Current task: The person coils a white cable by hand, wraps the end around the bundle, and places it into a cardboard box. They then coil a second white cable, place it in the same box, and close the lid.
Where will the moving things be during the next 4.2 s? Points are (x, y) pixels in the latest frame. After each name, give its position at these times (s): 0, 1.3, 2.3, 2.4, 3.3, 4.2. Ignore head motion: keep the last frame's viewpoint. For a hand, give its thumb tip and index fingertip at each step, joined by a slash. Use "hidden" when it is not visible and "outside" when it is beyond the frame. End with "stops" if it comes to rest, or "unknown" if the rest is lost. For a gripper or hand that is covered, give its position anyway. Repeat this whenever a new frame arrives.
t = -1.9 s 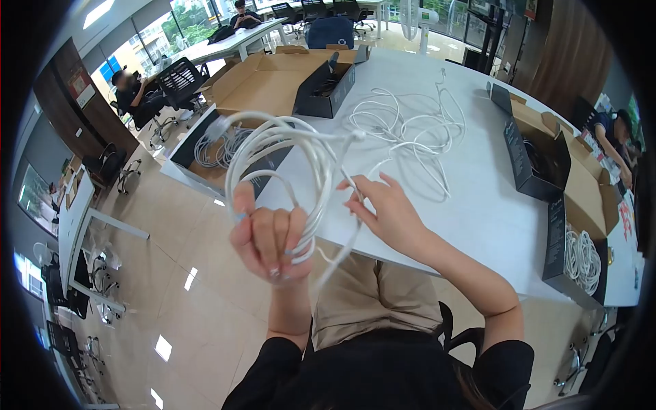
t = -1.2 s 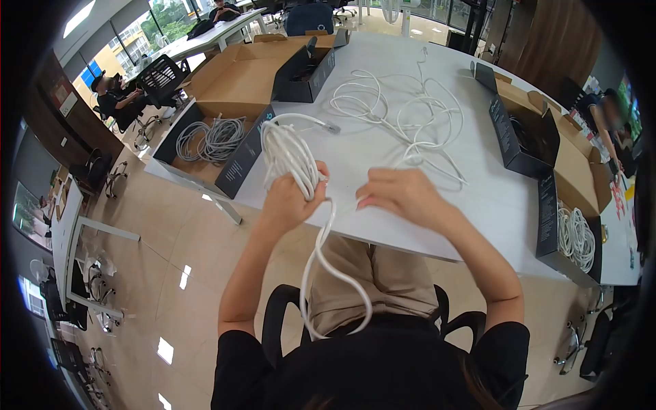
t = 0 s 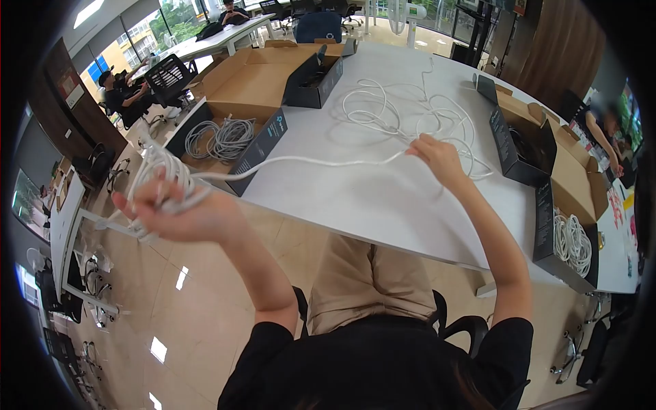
long white cable: (169, 179) (271, 163) (271, 160) (255, 160) (280, 191) (379, 209)
left hand: (132, 199)/(121, 187) (330, 142)/(317, 126) (216, 171)/(225, 170) (221, 165)/(235, 150) (296, 227)/(292, 213) (292, 206)/(298, 223)
right hand: (411, 151)/(418, 149) (382, 219)/(385, 215) (390, 194)/(391, 191) (386, 227)/(386, 224) (517, 241)/(507, 226) (579, 330)/(587, 321)

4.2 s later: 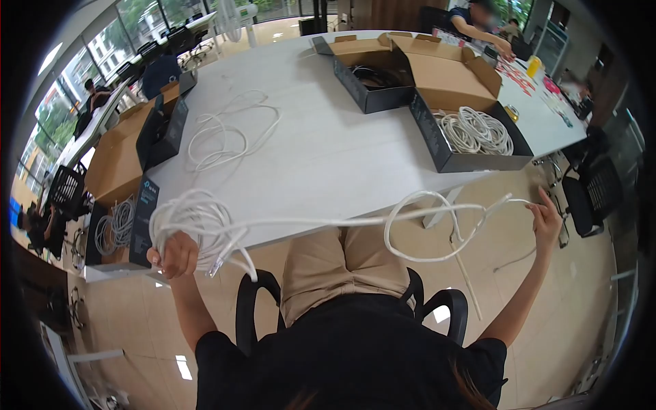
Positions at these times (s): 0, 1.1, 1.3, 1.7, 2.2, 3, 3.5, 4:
long white cable: (198, 225) (240, 186) (226, 179) (208, 181) (233, 169) (315, 208) (296, 183) (305, 185)
left hand: (147, 258)/(163, 268) (199, 184)/(201, 201) (170, 175)/(172, 186) (154, 187)/(154, 192) (179, 162)/(181, 165) (252, 191)/(256, 203) (349, 207)/(338, 185) (339, 232)/(325, 217)
right hand: (535, 205)/(539, 191) (362, 216)/(358, 200) (385, 206)/(385, 195) (516, 205)/(510, 200) (470, 238)/(464, 235) (390, 211)/(381, 203) (328, 252)/(319, 252) (373, 230)/(366, 218)

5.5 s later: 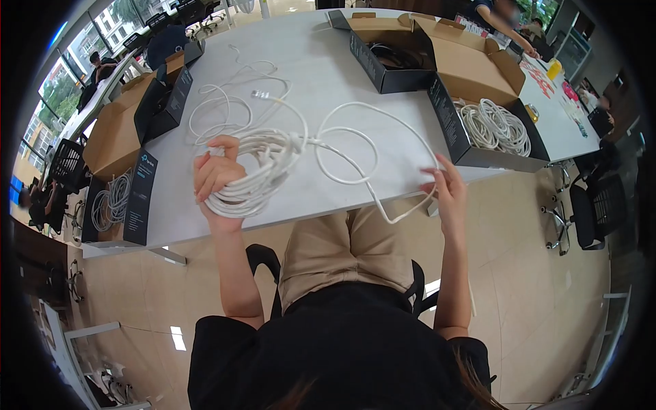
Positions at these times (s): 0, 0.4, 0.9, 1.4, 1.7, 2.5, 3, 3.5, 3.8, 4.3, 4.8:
long white cable: (258, 169) (292, 182) (299, 187) (295, 186) (299, 181) (303, 183) (303, 198) (296, 206) (294, 211) (288, 201) (242, 188)
left hand: (205, 157)/(205, 147) (233, 167)/(238, 159) (247, 198)/(253, 192) (238, 211)/(244, 210) (238, 209)/(246, 204) (256, 200)/(260, 199) (255, 225)/(293, 179) (251, 248)/(276, 233) (253, 250)/(287, 223) (248, 240)/(276, 211) (198, 239)/(205, 238)
right hand: (443, 171)/(438, 157) (362, 157)/(344, 145) (366, 174)/(366, 165) (381, 166)/(379, 161) (387, 163)/(379, 156) (371, 175)/(366, 176) (378, 184)/(374, 185) (389, 176)/(385, 170) (397, 174)/(391, 168) (384, 194)/(378, 186) (423, 157)/(419, 154)

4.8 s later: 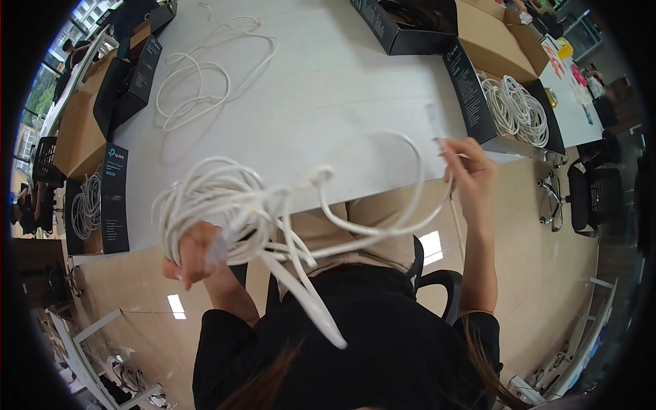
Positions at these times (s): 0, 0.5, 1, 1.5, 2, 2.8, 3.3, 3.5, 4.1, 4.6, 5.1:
long white cable: (220, 210) (184, 188) (157, 173) (232, 190) (321, 242) (188, 197) (313, 204) (348, 274) (232, 184) (377, 249) (297, 128)
left hand: (179, 277)/(186, 279) (172, 243)/(180, 236) (115, 181)/(113, 174) (192, 226)/(214, 205) (267, 291)/(319, 285) (153, 314)/(127, 293) (358, 262)/(362, 240) (332, 333)/(348, 320) (354, 211)/(337, 188) (359, 331)/(376, 299) (337, 225)/(334, 169)
right hand: (449, 150)/(444, 144) (577, 196)/(579, 188) (571, 252)/(569, 249) (497, 224)/(499, 226) (440, 182)/(443, 151) (362, 224)/(367, 216) (432, 243)/(442, 238) (500, 185)/(515, 180) (365, 261)/(359, 244) (477, 233)/(482, 226) (403, 203)/(403, 187)

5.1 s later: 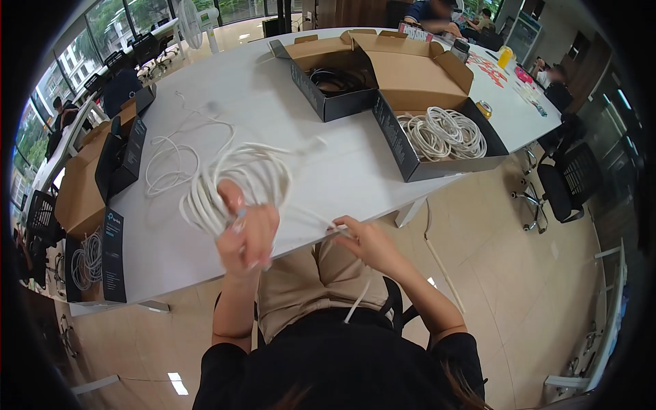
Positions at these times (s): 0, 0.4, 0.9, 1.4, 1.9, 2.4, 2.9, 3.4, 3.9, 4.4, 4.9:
long white cable: (238, 190) (287, 202) (327, 287) (355, 204) (368, 205) (358, 222) (346, 257) (340, 275) (346, 284) (390, 214) (437, 195)
left hand: (246, 231)/(243, 203) (319, 247)/(313, 227) (299, 351)/(318, 350) (311, 244)/(322, 247) (354, 243)/(362, 222) (359, 275)/(369, 251) (347, 269)/(346, 230) (328, 280)/(339, 244) (338, 296)/(355, 261) (394, 220)/(392, 201) (446, 202)/(446, 182)
right hand: (339, 239)/(339, 226) (384, 273)/(379, 252) (390, 254)/(387, 227) (424, 210)/(367, 189) (432, 190)/(385, 177) (372, 222)/(369, 205) (354, 255)/(352, 213) (355, 250)/(347, 214) (367, 262)/(354, 244) (413, 195)/(420, 178) (450, 184)/(455, 163)

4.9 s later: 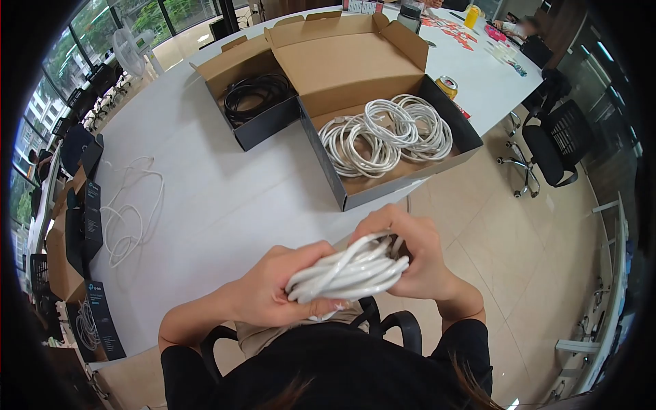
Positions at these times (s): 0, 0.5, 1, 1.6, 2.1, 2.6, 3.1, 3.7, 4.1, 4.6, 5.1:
long white cable: (346, 272) (381, 182) (372, 115) (367, 130) (356, 118) stops
short white cable: (130, 215) (130, 215) (130, 215) (130, 215) (130, 215) (130, 215) (130, 215) (138, 190) (126, 188) (113, 189) (134, 177)
left hand: (339, 307)/(344, 272) (381, 201)/(388, 178) (373, 108)/(359, 73) (372, 146)/(353, 102) (205, 201)/(199, 171) (106, 402)/outside (99, 283)/(94, 274) (118, 242)/(111, 232) (78, 217)/(98, 198) (73, 255)/(80, 235) (45, 266)/(38, 254)
right hand: (354, 270)/(359, 241) (391, 178)/(394, 154) (370, 87)/(375, 69) (364, 105)/(379, 76) (338, 73)/(343, 72) (249, 64)/(255, 58) (141, 193)/(147, 180) (178, 117)/(176, 109) (116, 108)/(103, 104) (115, 99)/(111, 93) (118, 180)/(119, 174)

